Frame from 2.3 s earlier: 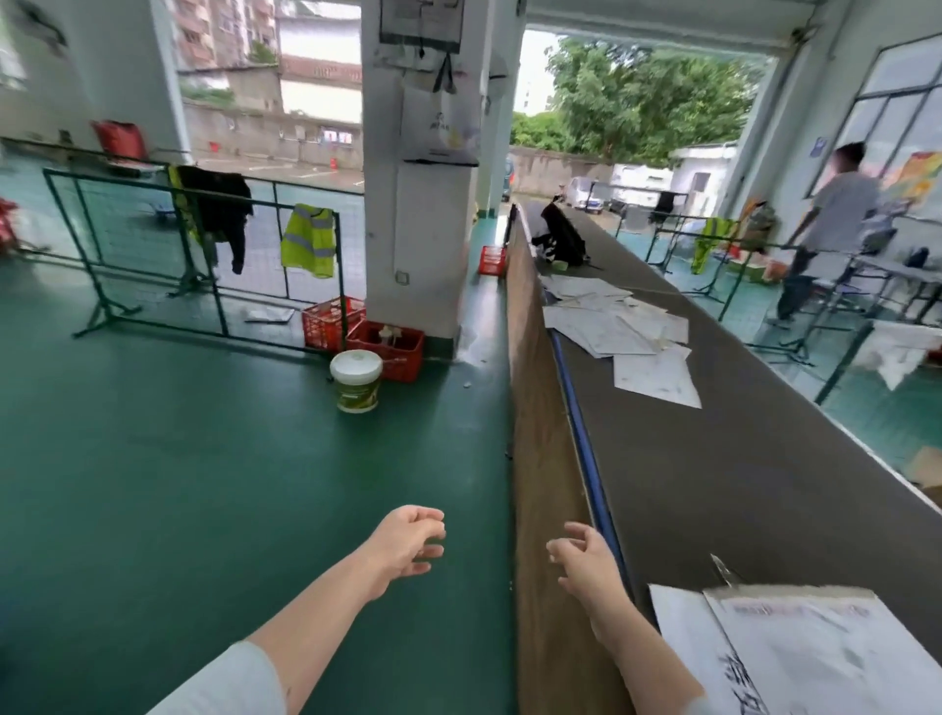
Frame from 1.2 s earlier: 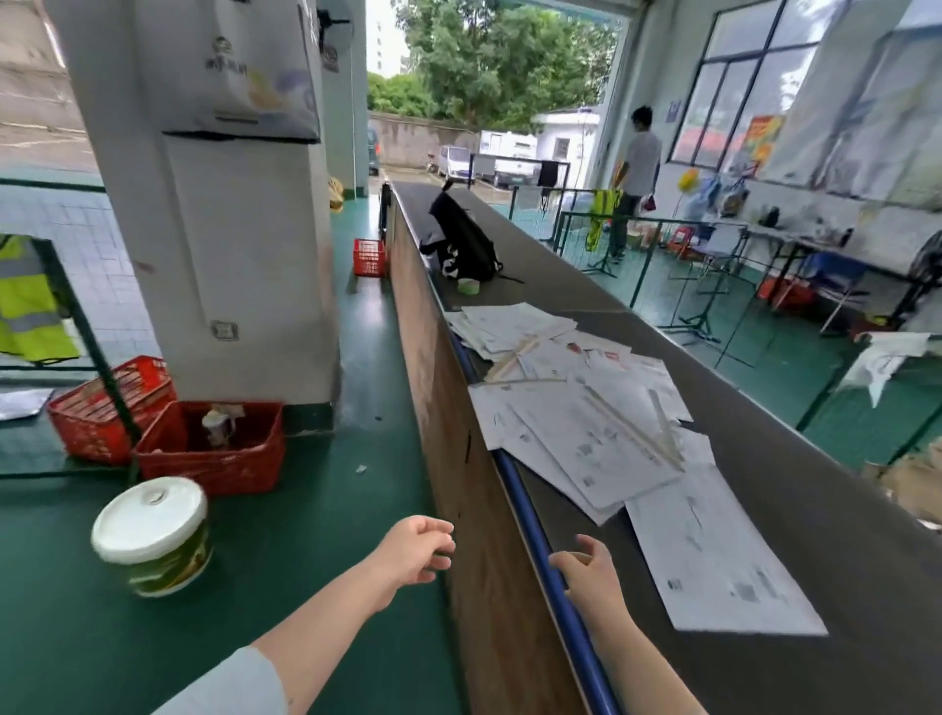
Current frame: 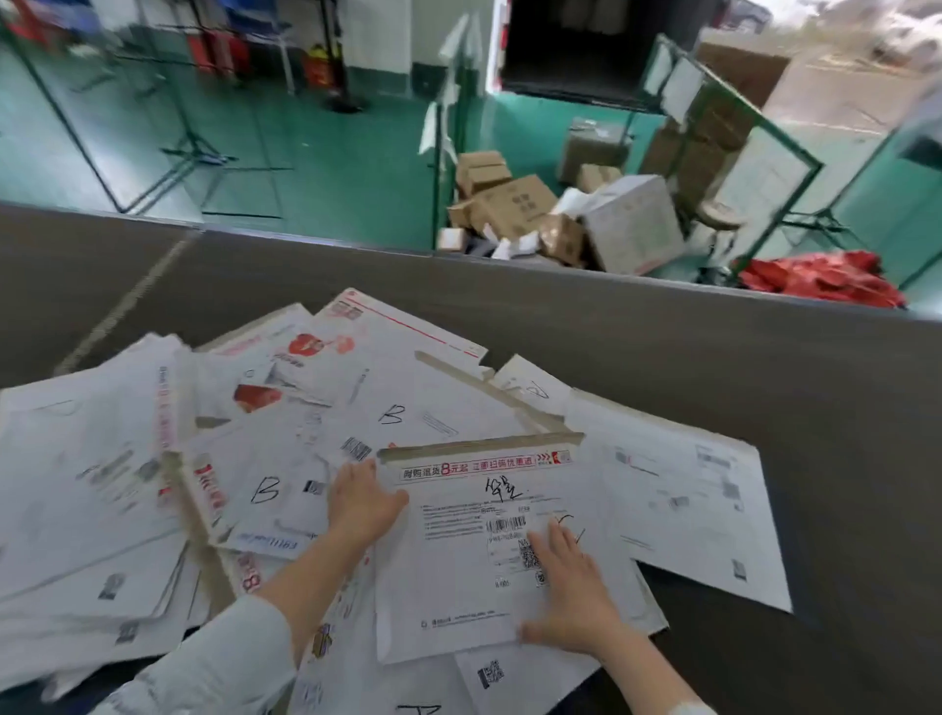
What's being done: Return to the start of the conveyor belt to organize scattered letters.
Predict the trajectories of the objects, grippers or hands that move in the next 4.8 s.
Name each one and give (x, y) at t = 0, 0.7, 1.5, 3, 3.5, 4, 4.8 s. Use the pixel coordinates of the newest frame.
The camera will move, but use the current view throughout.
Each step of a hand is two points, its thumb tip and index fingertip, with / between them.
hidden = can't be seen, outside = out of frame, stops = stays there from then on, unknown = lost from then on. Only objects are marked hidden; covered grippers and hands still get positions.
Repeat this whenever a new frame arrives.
white envelope marked C with handwriting: (478, 545) (484, 544) (517, 556) (499, 476) (488, 484) (450, 588) (444, 575)
left hand: (408, 494)/(384, 480) (428, 456)/(429, 451) (395, 520)/(360, 509) (452, 497)/(371, 444) (380, 495)/(348, 465) (350, 563)/(335, 570) (367, 541)/(361, 529)
right hand: (514, 623)/(532, 521) (517, 641)/(530, 527) (574, 530)/(581, 497) (524, 413)/(546, 381) (531, 438)/(529, 417) (519, 588)/(530, 563) (528, 540)/(530, 526)

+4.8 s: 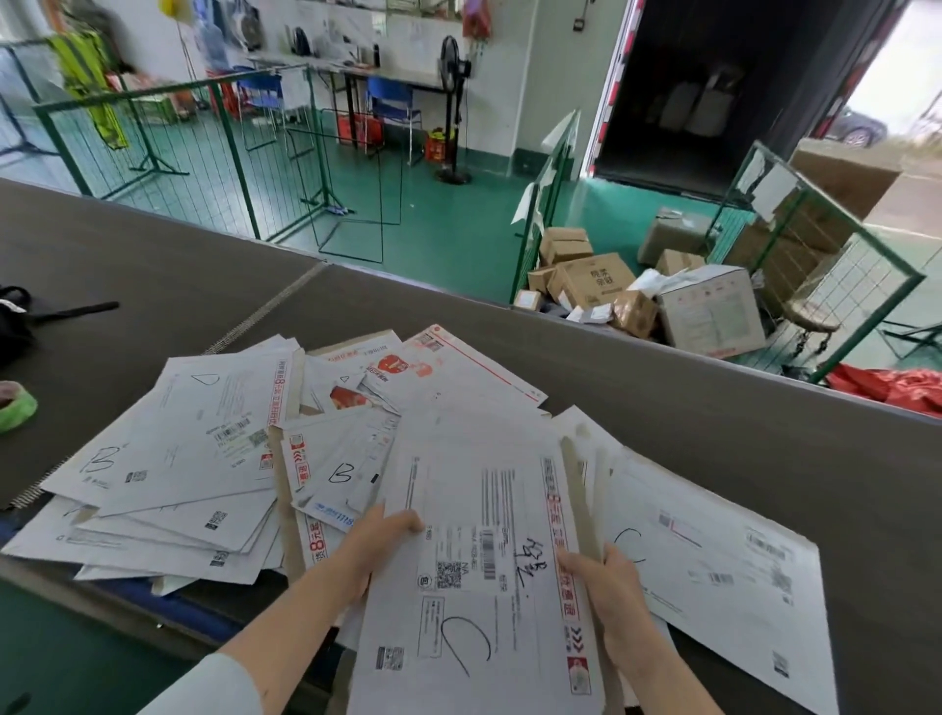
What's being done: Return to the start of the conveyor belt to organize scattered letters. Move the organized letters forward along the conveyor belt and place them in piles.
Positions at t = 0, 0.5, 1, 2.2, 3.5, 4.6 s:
white envelope marked C with handwriting: (478, 575) (477, 418) (478, 465) (539, 406) outside outside
left hand: (420, 523)/(416, 514) (410, 421)/(407, 398) (413, 452)/(407, 449) (456, 431)/(457, 404) (772, 642)/(776, 624) outside
right hand: (559, 557)/(563, 547) (562, 439)/(565, 411) (540, 483)/(542, 472) (622, 468)/(616, 436) outside unknown

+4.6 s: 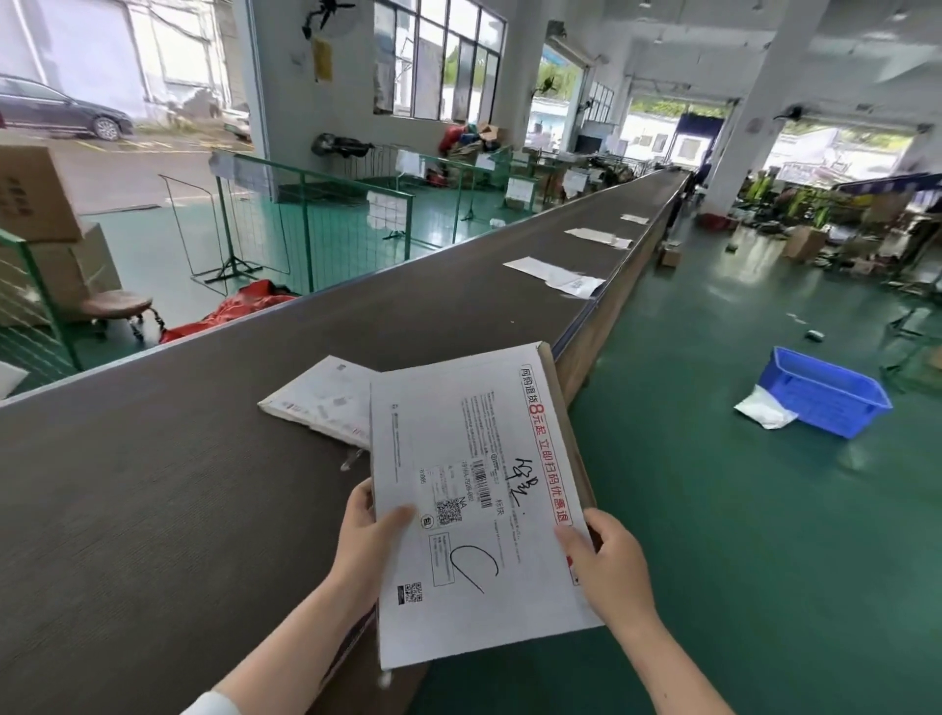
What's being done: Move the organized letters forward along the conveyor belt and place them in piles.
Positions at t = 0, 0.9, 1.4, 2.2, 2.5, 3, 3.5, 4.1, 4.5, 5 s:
white envelope marked C with handwriting: (474, 501) (675, 345) (675, 312) (671, 263) (661, 256) (643, 238) (597, 234) stops
white envelope marked D with handwriting: hidden (648, 341) (658, 307) (662, 255) (658, 247) (642, 232) (605, 212) (609, 213) (610, 216) (622, 210)
left hand: (418, 512)/(394, 483) (634, 323)/(631, 313) (650, 297)/(644, 290) (656, 248)/(652, 244) (651, 241)/(648, 237) (637, 226)/(633, 223) (608, 218)/(603, 215) (615, 219)/(612, 216) (617, 219)/(613, 216) (622, 213)/(617, 210)
right hand: (555, 522)/(552, 522) (716, 338)/(711, 339) (709, 298)/(706, 297) (697, 248)/(695, 246) (690, 239)/(687, 237) (669, 223)/(667, 222) (629, 218)/(627, 220) (614, 225)/(605, 223) (615, 223)/(608, 221) (634, 217)/(633, 218)

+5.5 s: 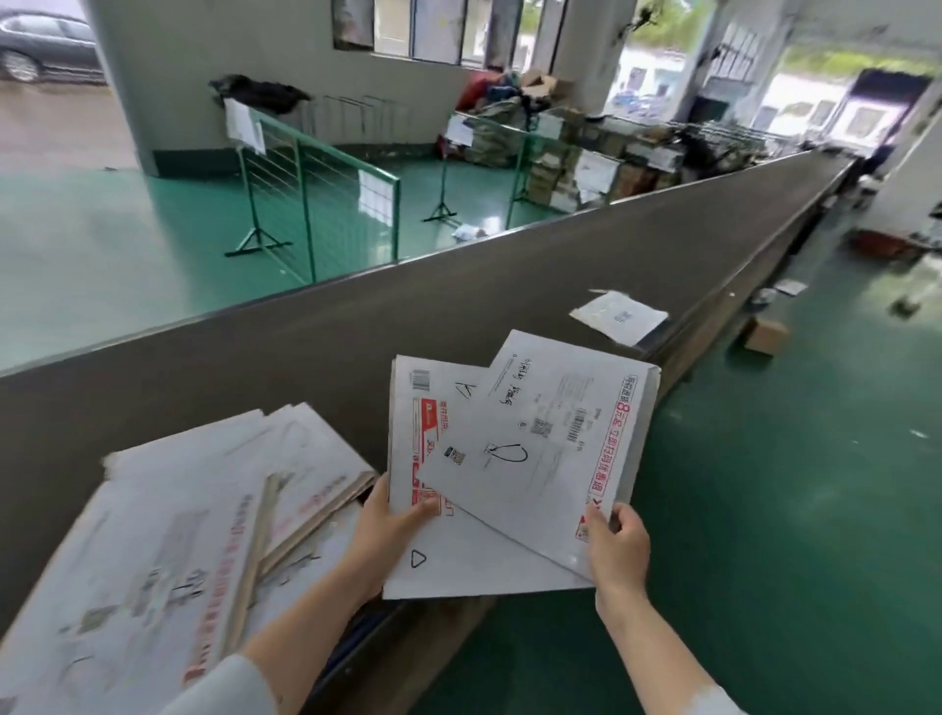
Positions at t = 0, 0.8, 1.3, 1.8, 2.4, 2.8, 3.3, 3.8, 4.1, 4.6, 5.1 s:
white envelope marked D with handwriting: (545, 442) (666, 320) (639, 273) (597, 281) hidden hidden hidden hidden hidden hidden hidden
white and red envelope marked B: (449, 523) (655, 326) (650, 247) (676, 199) (692, 237) (758, 291) (770, 528) hidden hidden hidden hidden
left hand: (443, 503)/(423, 475) (610, 355)/(593, 337) (596, 295)/(584, 280) (567, 291)/(560, 277) (586, 344)/(575, 328) (614, 455)/(594, 450) outside unknown
right hand: (591, 504)/(588, 503) (702, 349)/(698, 349) (669, 293)/(665, 294) (603, 292)/(590, 283) (557, 339)/(544, 342) (552, 408)/(539, 409) (456, 604)/(455, 589) outside unknown

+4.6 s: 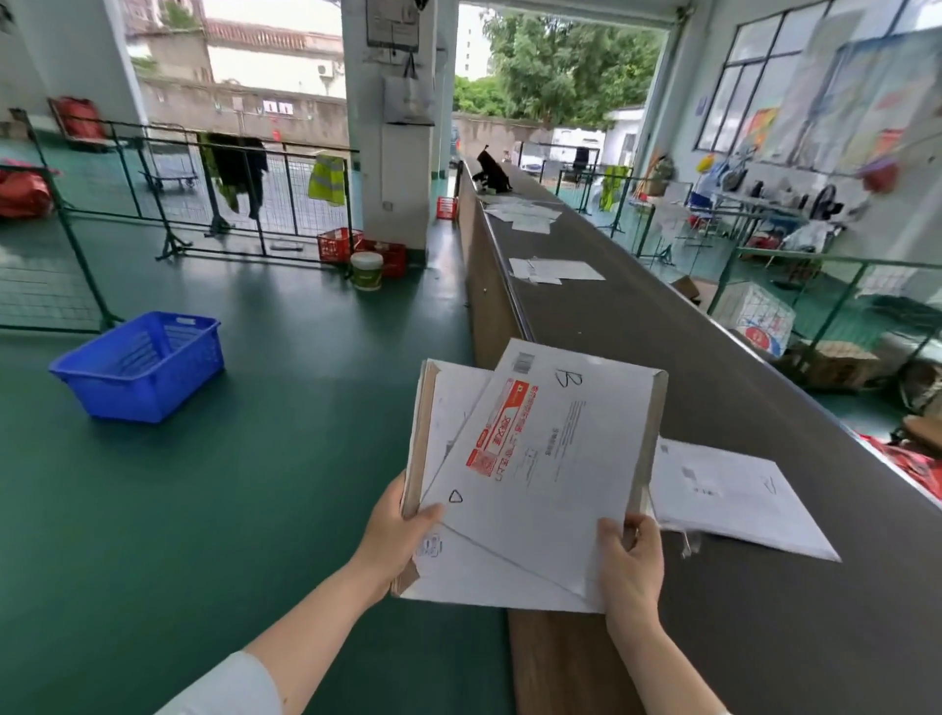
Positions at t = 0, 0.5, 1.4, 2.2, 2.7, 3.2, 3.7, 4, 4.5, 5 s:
white and red envelope marked B: (548, 464) (475, 273) (459, 189) (519, 192) (522, 188) (524, 177) (524, 177) (524, 177) (524, 177) hidden
white and blue envelope marked A: (464, 560) (438, 358) (448, 254) (499, 213) (524, 208) (545, 228) (570, 242) (582, 264) (561, 297) (587, 336)
white envelope with narrow D and red stripe: hidden hidden hidden hidden hidden hidden (561, 218) (552, 242) (555, 275) (589, 306)
left hand: (446, 506)/(441, 476) (426, 341)/(427, 323) (441, 240)/(443, 227) (485, 215)/(487, 202) (508, 206)/(512, 197) (524, 217)/(529, 210) (544, 230)/(552, 225) (549, 241)/(558, 237) (549, 273)/(566, 270) (579, 305)/(600, 299)
right hand: (610, 518)/(612, 523) (526, 344)/(527, 346) (502, 254)/(507, 252) (548, 243)/(554, 244) (540, 236)/(549, 236) (541, 239)/(547, 236) (558, 245)/(558, 244) (556, 261)/(558, 262) (521, 294)/(529, 295) (540, 331)/(547, 331)

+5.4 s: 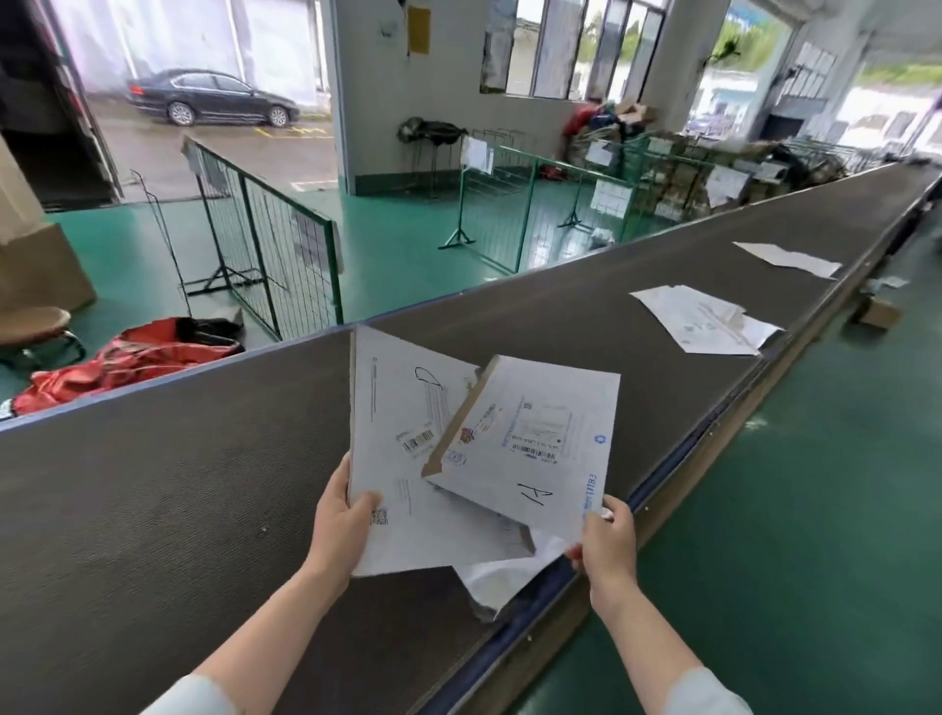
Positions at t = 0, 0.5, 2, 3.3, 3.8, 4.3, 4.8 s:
white and blue envelope marked A: (527, 445) (550, 432) (575, 397) hidden hidden hidden hidden
white envelope with narrow D and red stripe: (412, 457) (415, 406) (759, 355) (885, 279) (902, 256) (871, 233) (841, 230)
white envelope with brown edge: hidden hidden (678, 357) (835, 290) (857, 272) (827, 241) (805, 221)
left hand: (375, 497)/(370, 446) (397, 454)/(373, 410) (662, 367)/(650, 355) (822, 284)/(812, 280) (848, 269)/(835, 266) (826, 246)/(814, 244) (804, 229)/(796, 226)
right hand: (593, 519)/(587, 496) (581, 458)/(584, 444) (790, 390)/(793, 384) (909, 302)/(911, 298) (926, 275)/(926, 272) (895, 247)/(895, 245) (856, 239)/(856, 238)

